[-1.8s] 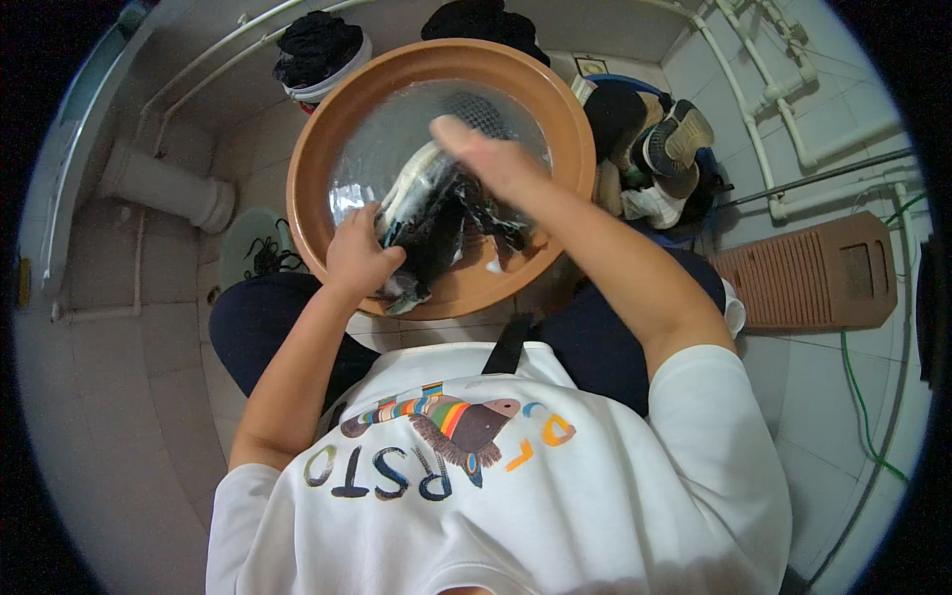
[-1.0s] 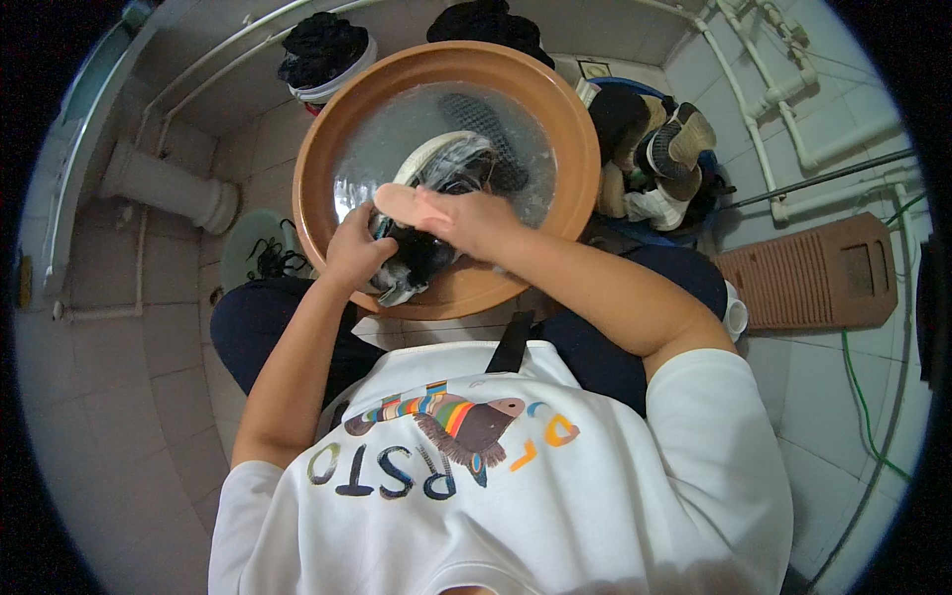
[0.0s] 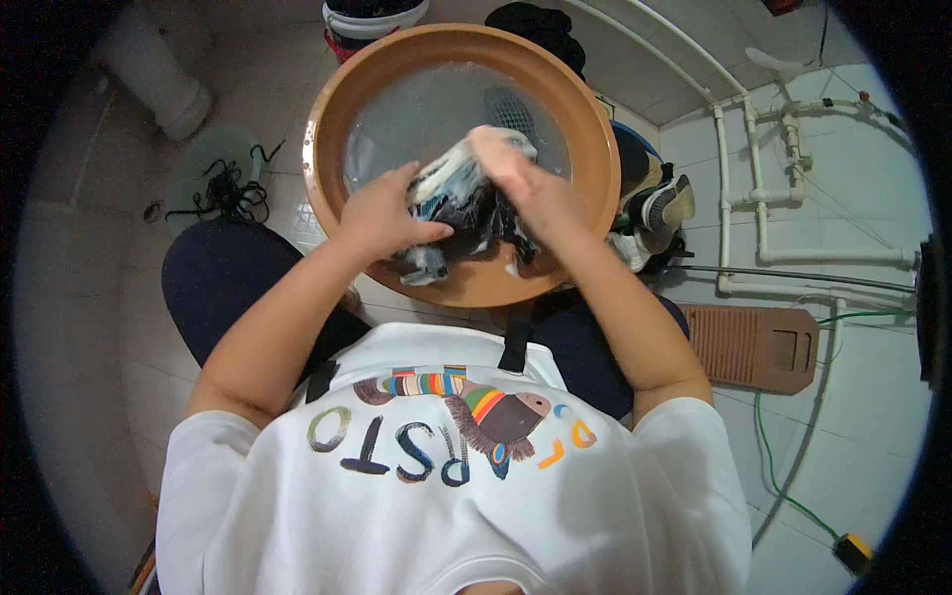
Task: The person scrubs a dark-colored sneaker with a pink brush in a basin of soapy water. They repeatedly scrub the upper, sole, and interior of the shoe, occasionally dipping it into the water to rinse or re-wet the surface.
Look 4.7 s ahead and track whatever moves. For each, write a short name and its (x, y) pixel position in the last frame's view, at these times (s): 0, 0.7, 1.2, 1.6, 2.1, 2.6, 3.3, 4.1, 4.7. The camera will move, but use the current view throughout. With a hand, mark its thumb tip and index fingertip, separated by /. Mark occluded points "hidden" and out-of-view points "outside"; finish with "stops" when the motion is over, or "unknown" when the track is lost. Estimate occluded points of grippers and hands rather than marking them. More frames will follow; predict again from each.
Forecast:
dark sneaker with white sole: (461, 201) (466, 227) (462, 224) (464, 217) (468, 216) (477, 193) (475, 197) (502, 194) (511, 169)
pink scrub brush: (500, 159) (446, 193) (479, 178) (495, 170) (513, 174) (456, 202) (544, 154) (563, 123) (606, 110)
left hand: (440, 230)/(413, 162) (444, 239)/(406, 157) (444, 239)/(414, 166) (445, 240)/(422, 175) (445, 236)/(429, 181) (438, 235)/(423, 181) (433, 230)/(439, 168) (516, 145)/(518, 105) (503, 131)/(492, 97)
right hand: (509, 174)/(512, 159) (468, 216)/(459, 178) (502, 195)/(491, 165) (511, 190)/(503, 160) (522, 197)/(515, 166) (491, 208)/(492, 181) (550, 171)/(556, 157) (552, 134)/(582, 90) (582, 115)/(614, 86)

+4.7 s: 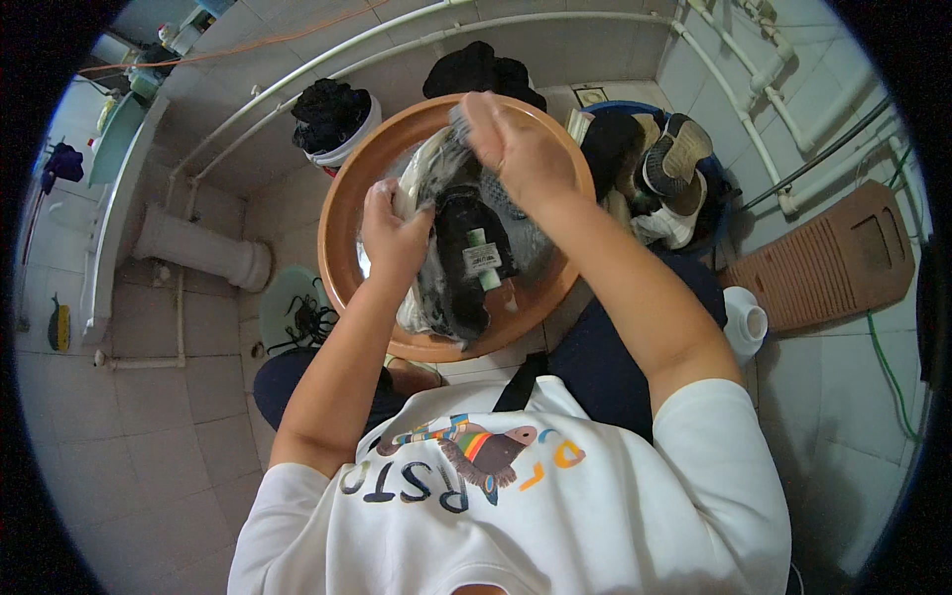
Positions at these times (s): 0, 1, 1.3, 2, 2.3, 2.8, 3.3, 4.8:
dark sneaker with white sole: (451, 231) (443, 227) (451, 222) (435, 214) (429, 216) (420, 232) (424, 243) (414, 270)
pink scrub brush: (482, 131) (477, 120) (460, 123) (448, 134) (432, 147) (406, 175) (405, 186) (432, 215)
left hand: (423, 207)/(399, 187) (421, 218)/(396, 189) (443, 218)/(416, 167) (411, 199)/(395, 175) (403, 194)/(385, 173) (395, 231)/(375, 197) (398, 242)/(379, 203) (386, 305)/(357, 268)
right hand: (461, 154)/(476, 105) (469, 127)/(476, 98) (458, 124)/(454, 109) (438, 157)/(448, 106) (426, 161)/(442, 117) (403, 196)/(411, 146) (409, 209)/(404, 153) (425, 231)/(433, 200)

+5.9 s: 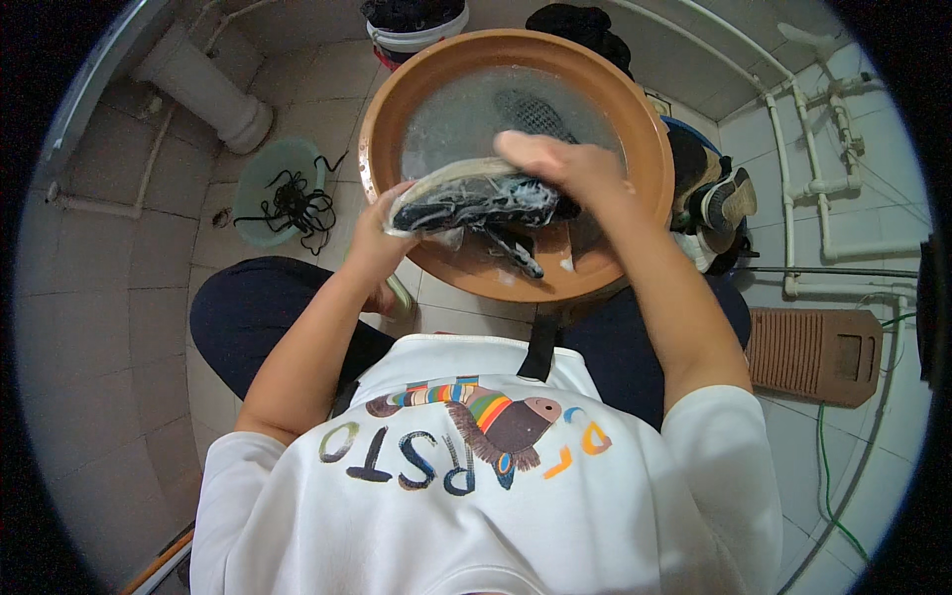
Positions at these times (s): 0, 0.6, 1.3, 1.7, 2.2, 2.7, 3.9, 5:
dark sneaker with white sole: (479, 202) (483, 200) (488, 194) (491, 189) (505, 169) (495, 190) stops
pink scrub brush: (531, 153) (497, 162) (520, 157) (531, 162) (466, 200) (509, 169) (577, 157) (530, 170)
left hand: (430, 229)/(422, 182) (432, 224)/(428, 180) (437, 218)/(431, 174) (453, 213)/(438, 171) (461, 212)/(448, 169) (467, 211)/(449, 167) (450, 222)/(455, 161) (468, 216)/(451, 166)
right hand: (537, 166)/(546, 140) (512, 173)/(525, 150) (509, 181)/(513, 137) (519, 186)/(527, 144) (483, 220)/(483, 168) (508, 194)/(516, 149) (560, 175)/(548, 131) (518, 186)/(509, 141)

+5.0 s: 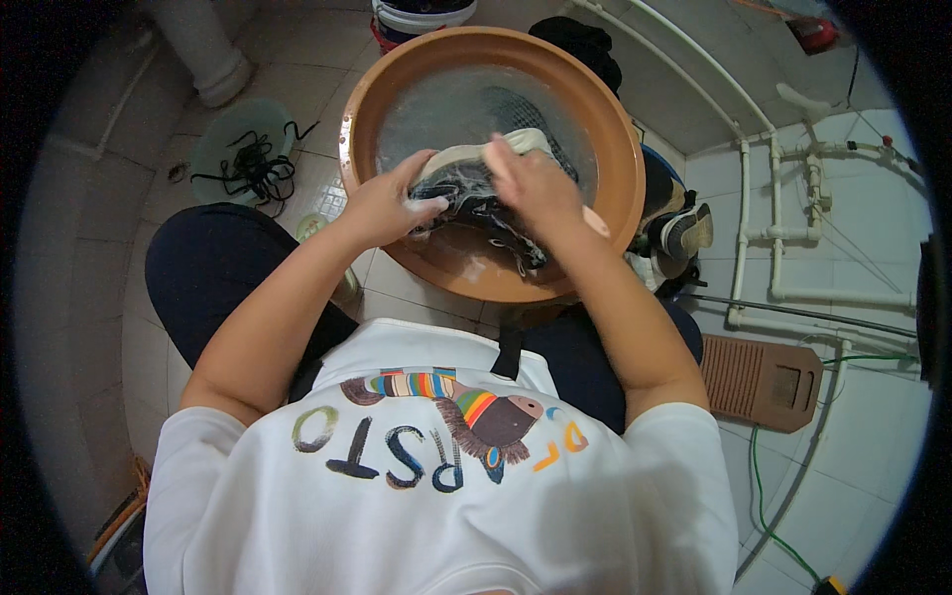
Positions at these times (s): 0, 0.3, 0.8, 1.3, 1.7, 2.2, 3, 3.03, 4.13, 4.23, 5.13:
dark sneaker with white sole: (473, 184) (478, 184) (474, 184) (478, 192) (474, 198) (477, 196) (491, 193) (492, 192) (469, 182) (465, 178) (517, 166)
pink scrub brush: (509, 171) (466, 184) (523, 159) (511, 160) (490, 165) (523, 167) (563, 166) (570, 166) (568, 177) (567, 174) (587, 119)
left hand: (443, 207)/(431, 154) (423, 201)/(422, 164) (436, 207)/(429, 164) (424, 208)/(429, 163) (420, 213)/(428, 165) (421, 214)/(426, 166) (429, 206)/(434, 161) (431, 205)/(436, 159) (412, 205)/(411, 159) (406, 202)/(407, 159) (533, 144)/(542, 90)
right hand: (494, 185)/(493, 139) (461, 190)/(462, 140) (494, 166)/(503, 130) (506, 167)/(511, 137) (500, 166)/(504, 156) (520, 171)/(531, 149) (547, 170)/(552, 159) (560, 167)/(566, 158) (543, 154)/(559, 144) (539, 166)/(568, 136) (563, 154)/(592, 91)

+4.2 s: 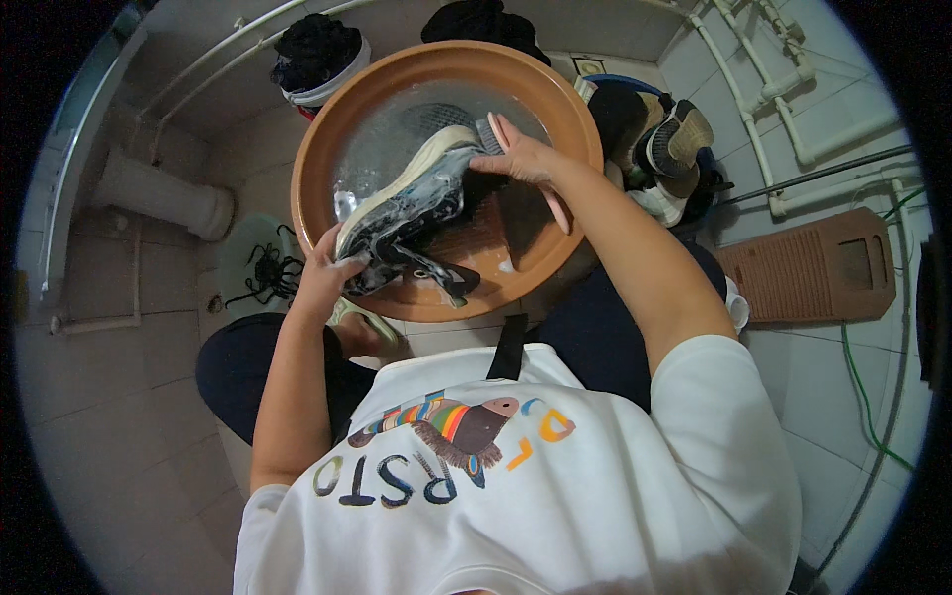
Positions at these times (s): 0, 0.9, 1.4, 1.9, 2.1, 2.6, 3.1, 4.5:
dark sneaker with white sole: (412, 211) (428, 183) (425, 148) (424, 168) (425, 155) (412, 149) (407, 166) (377, 167)
pink scrub brush: (512, 152) (446, 107) (479, 73) (433, 111) (476, 72) (450, 81) (430, 90) (394, 125)
left hand: (365, 261)/(355, 223) (432, 155)/(408, 104) (408, 131)/(382, 96) (419, 142)/(389, 96) (416, 138)/(391, 96) (386, 100)/(379, 81) (385, 111)/(379, 92) (360, 112)/(370, 96)
right hand: (474, 162)/(496, 115) (439, 155)/(438, 78) (463, 88)/(468, 33) (433, 129)/(432, 75) (464, 90)/(469, 41) (442, 113)/(439, 48) (424, 127)/(418, 56) (395, 170)/(384, 91)

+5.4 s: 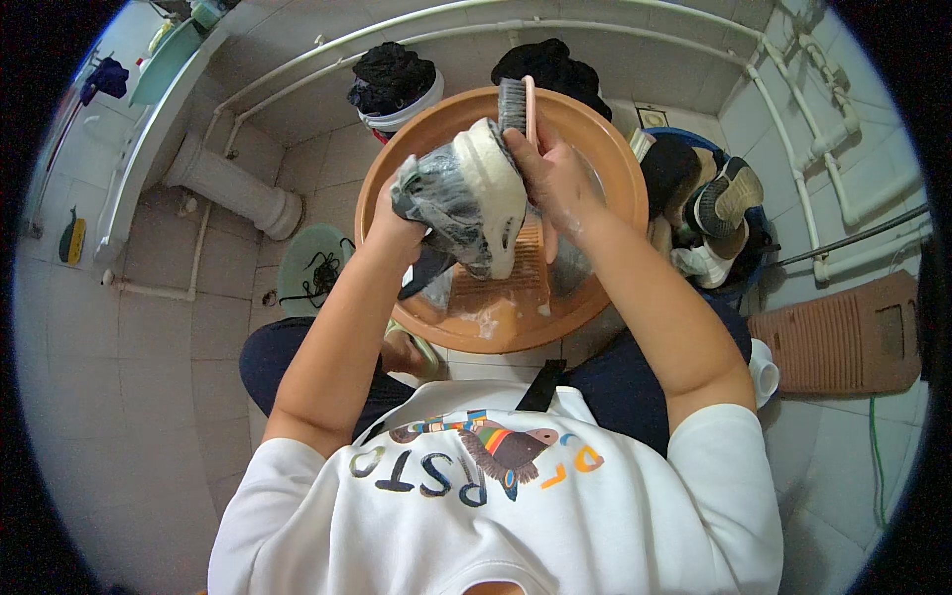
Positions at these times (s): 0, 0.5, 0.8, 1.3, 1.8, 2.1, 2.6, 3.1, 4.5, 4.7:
dark sneaker with white sole: (466, 201) (485, 178) (484, 163) (500, 156) (472, 165) (467, 175) (460, 168) (482, 178) (459, 218) (447, 225)
pink scrub brush: (525, 126) (515, 101) (517, 119) (471, 170) (518, 119) (482, 139) (533, 111) (540, 129) (412, 172) (415, 165)
left hand: (429, 158)/(453, 158) (429, 146)/(438, 136) (447, 150)/(452, 133) (446, 165)/(458, 146) (423, 153)/(442, 138) (415, 157)/(432, 139) (398, 158)/(413, 140) (451, 150)/(449, 140) (388, 167)/(408, 149) (375, 161)/(395, 147)
right hand: (503, 131)/(510, 112) (508, 126)/(530, 69) (512, 141)/(523, 89) (480, 199)/(480, 143) (511, 143)/(521, 91) (486, 172)/(491, 111) (525, 128)/(549, 94) (520, 136)/(528, 109) (428, 197)/(410, 148) (426, 188)/(418, 140)

